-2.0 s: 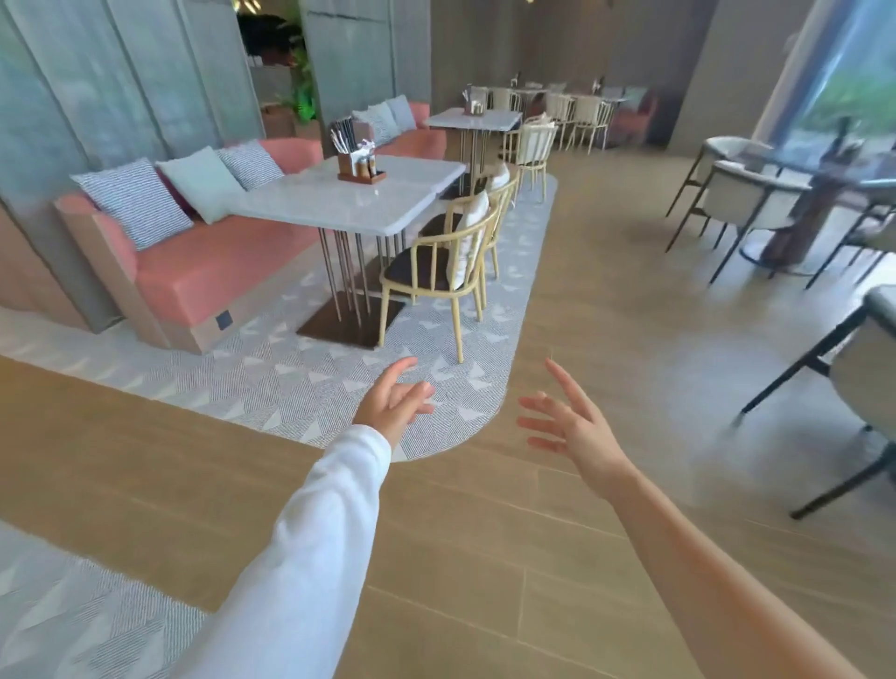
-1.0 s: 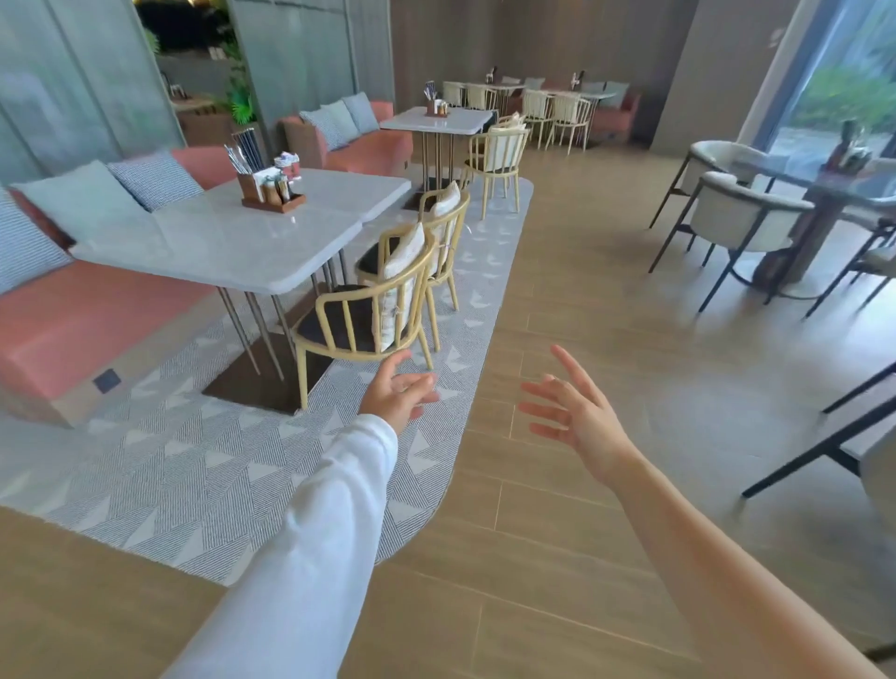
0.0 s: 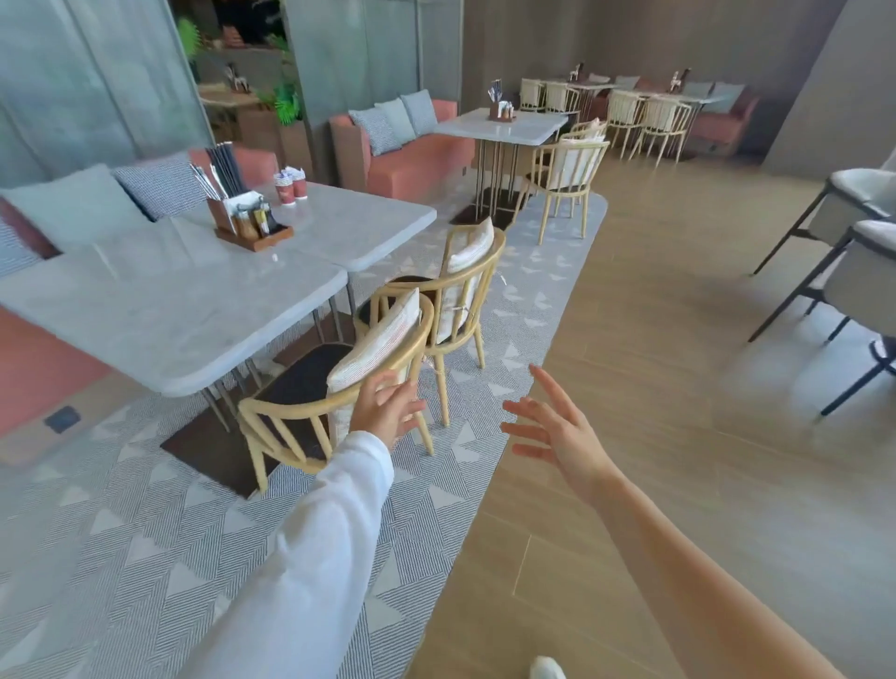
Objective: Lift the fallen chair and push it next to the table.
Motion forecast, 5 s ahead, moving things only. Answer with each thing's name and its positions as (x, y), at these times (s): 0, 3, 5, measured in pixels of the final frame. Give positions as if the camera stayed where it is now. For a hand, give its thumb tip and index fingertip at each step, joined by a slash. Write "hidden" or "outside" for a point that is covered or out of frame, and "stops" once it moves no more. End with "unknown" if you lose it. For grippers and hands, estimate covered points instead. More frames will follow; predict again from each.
wooden armchair with dark seat and cushion: (336, 392) (349, 374) (377, 350)
wooden armchair with dark seat and cushion: (448, 291) (448, 291) (452, 268)
left hand: (413, 384)/(402, 374) (371, 379)/(363, 397) unknown
right hand: (522, 398)/(527, 362) (424, 334)/(427, 324) (495, 237)/(497, 241)

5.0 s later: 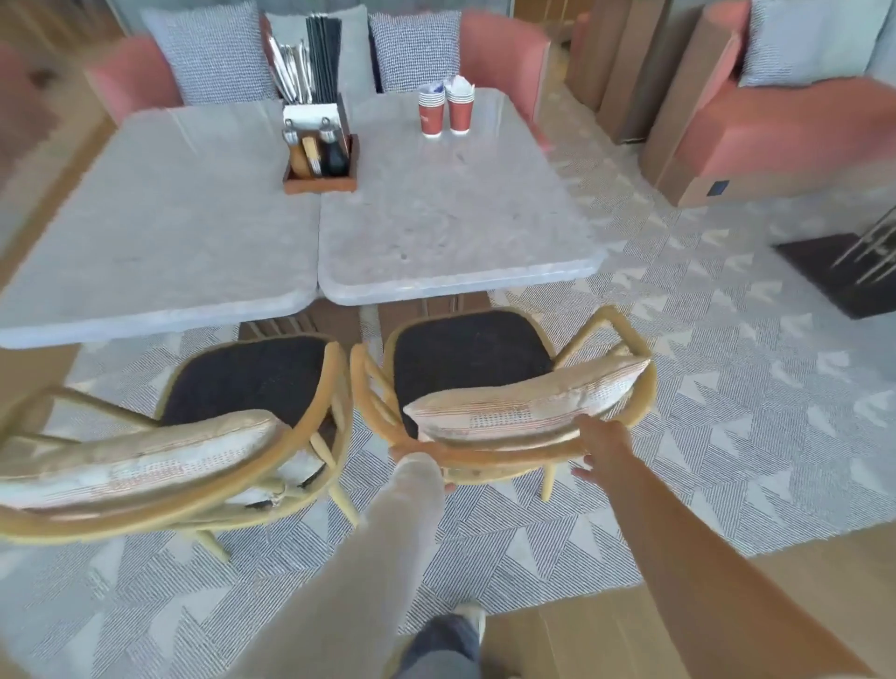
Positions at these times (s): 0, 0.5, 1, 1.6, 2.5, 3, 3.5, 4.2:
right hand: (572, 428)/(590, 429) (580, 428)/(612, 428) (587, 431)/(611, 425) (634, 419)/(650, 417) outside outside outside outside

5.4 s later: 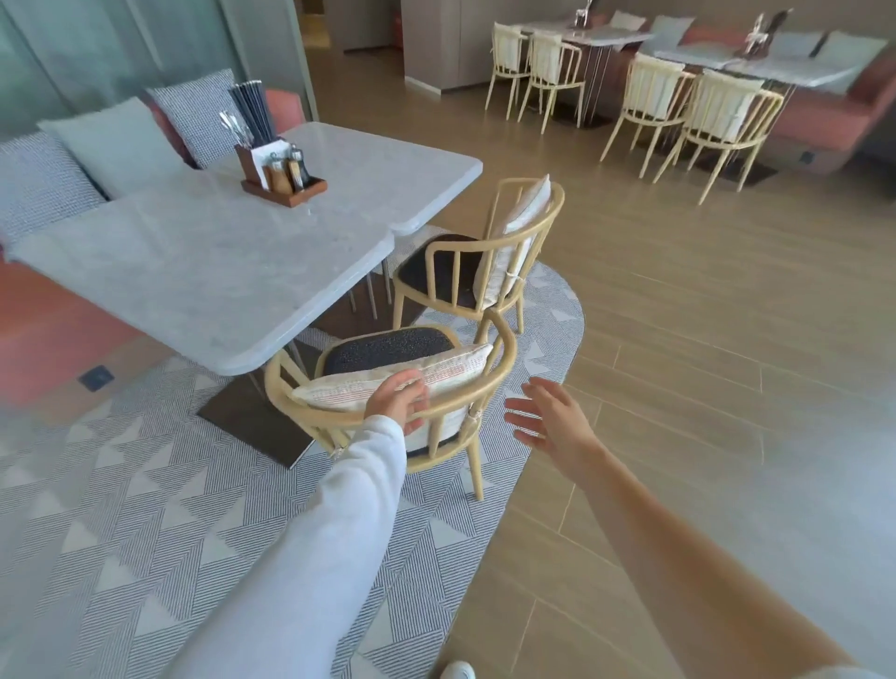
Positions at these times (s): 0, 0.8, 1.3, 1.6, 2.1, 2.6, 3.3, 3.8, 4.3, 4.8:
wooden armchair with dark seat and cushion: (392, 385) (398, 395) (398, 402) (396, 404) (401, 373) (402, 369) (398, 369) (394, 371) (396, 369) (389, 381)
left hand: (423, 384)/(424, 374) (356, 400)/(322, 420) unknown
right hand: (522, 386)/(521, 381) (479, 382)/(482, 385) (484, 379)/(505, 372) (494, 357)/(496, 348) (494, 305)/(495, 287) (492, 325)/(495, 316) (490, 308)/(487, 301) (487, 303)/(490, 294) (494, 291)/(496, 290) (556, 233)/(553, 236)

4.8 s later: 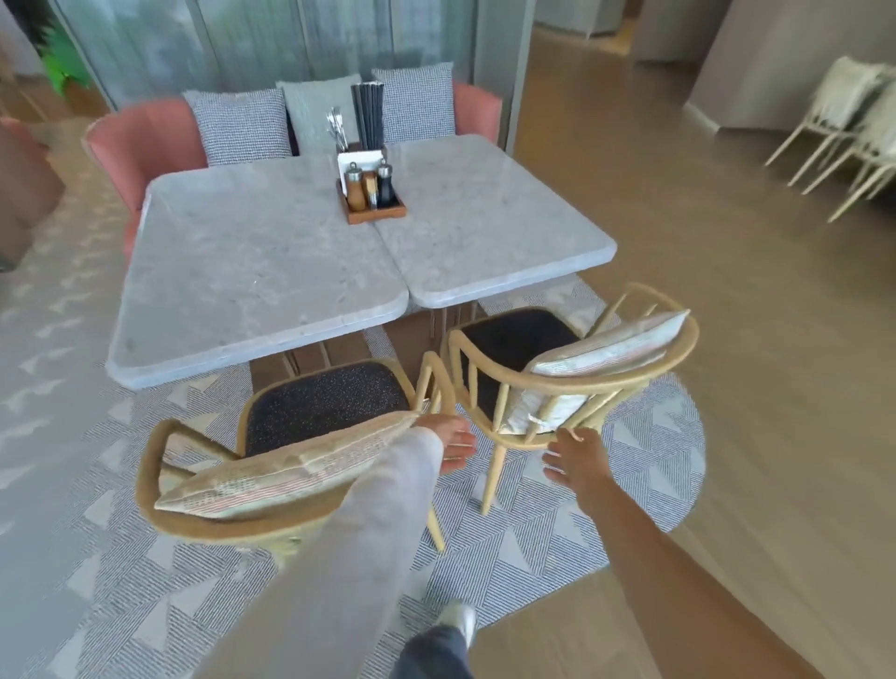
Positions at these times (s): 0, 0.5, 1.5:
left hand: (469, 420)/(474, 432) (557, 367)/(547, 388) (592, 363)/(579, 379)
right hand: (559, 432)/(565, 428) (635, 366)/(642, 369) (667, 362)/(663, 369)

